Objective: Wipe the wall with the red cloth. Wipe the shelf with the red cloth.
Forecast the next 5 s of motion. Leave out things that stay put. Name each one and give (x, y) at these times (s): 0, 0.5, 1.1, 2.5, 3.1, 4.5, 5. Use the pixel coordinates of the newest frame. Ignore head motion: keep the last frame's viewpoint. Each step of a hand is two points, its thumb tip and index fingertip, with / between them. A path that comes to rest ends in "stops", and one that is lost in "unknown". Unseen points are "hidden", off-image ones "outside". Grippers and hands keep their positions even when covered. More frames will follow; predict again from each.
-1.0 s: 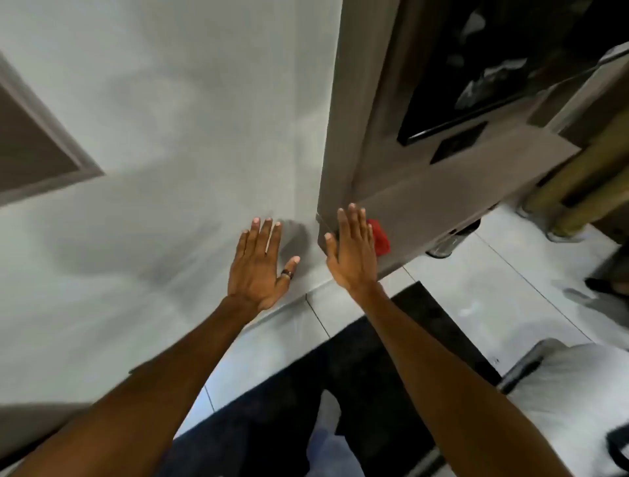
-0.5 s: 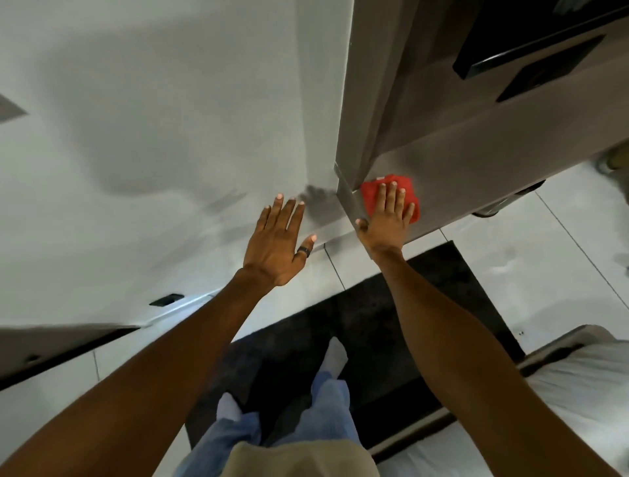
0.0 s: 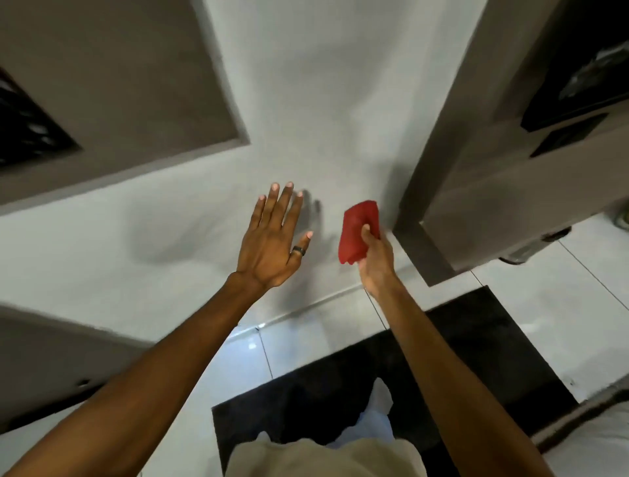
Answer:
red cloth: (358, 231) outside outside outside outside outside outside
left hand: (308, 231)/(296, 192) outside outside outside outside outside outside
right hand: (362, 226)/(364, 220) outside outside outside outside outside outside

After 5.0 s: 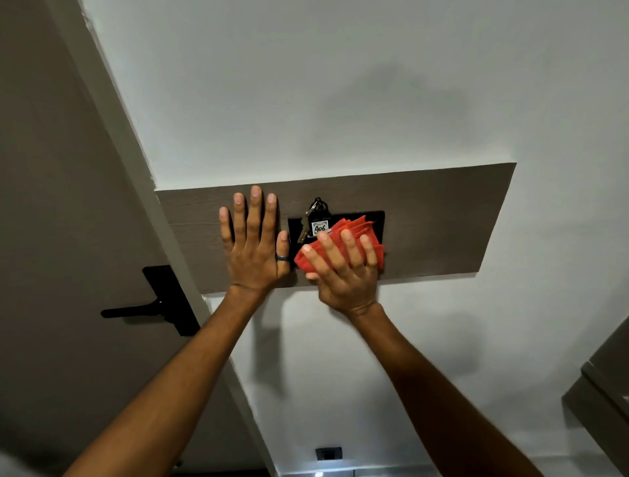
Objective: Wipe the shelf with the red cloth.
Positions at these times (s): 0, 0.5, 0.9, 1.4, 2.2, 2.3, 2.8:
red cloth: (341, 246) (337, 242) (346, 244) (368, 226) (400, 232) (386, 233) (431, 305)
left hand: (280, 229)/(263, 194) (279, 228)/(262, 194) (274, 231)/(263, 196) (276, 230)/(264, 194) (276, 231)/(264, 194) (275, 231)/(263, 194) (319, 323)/(293, 295)
right hand: (312, 263)/(309, 235) (305, 255)/(307, 227) (316, 247)/(325, 219) (338, 227)/(341, 198) (371, 234)/(386, 211) (353, 237)/(365, 212) (459, 293)/(441, 285)

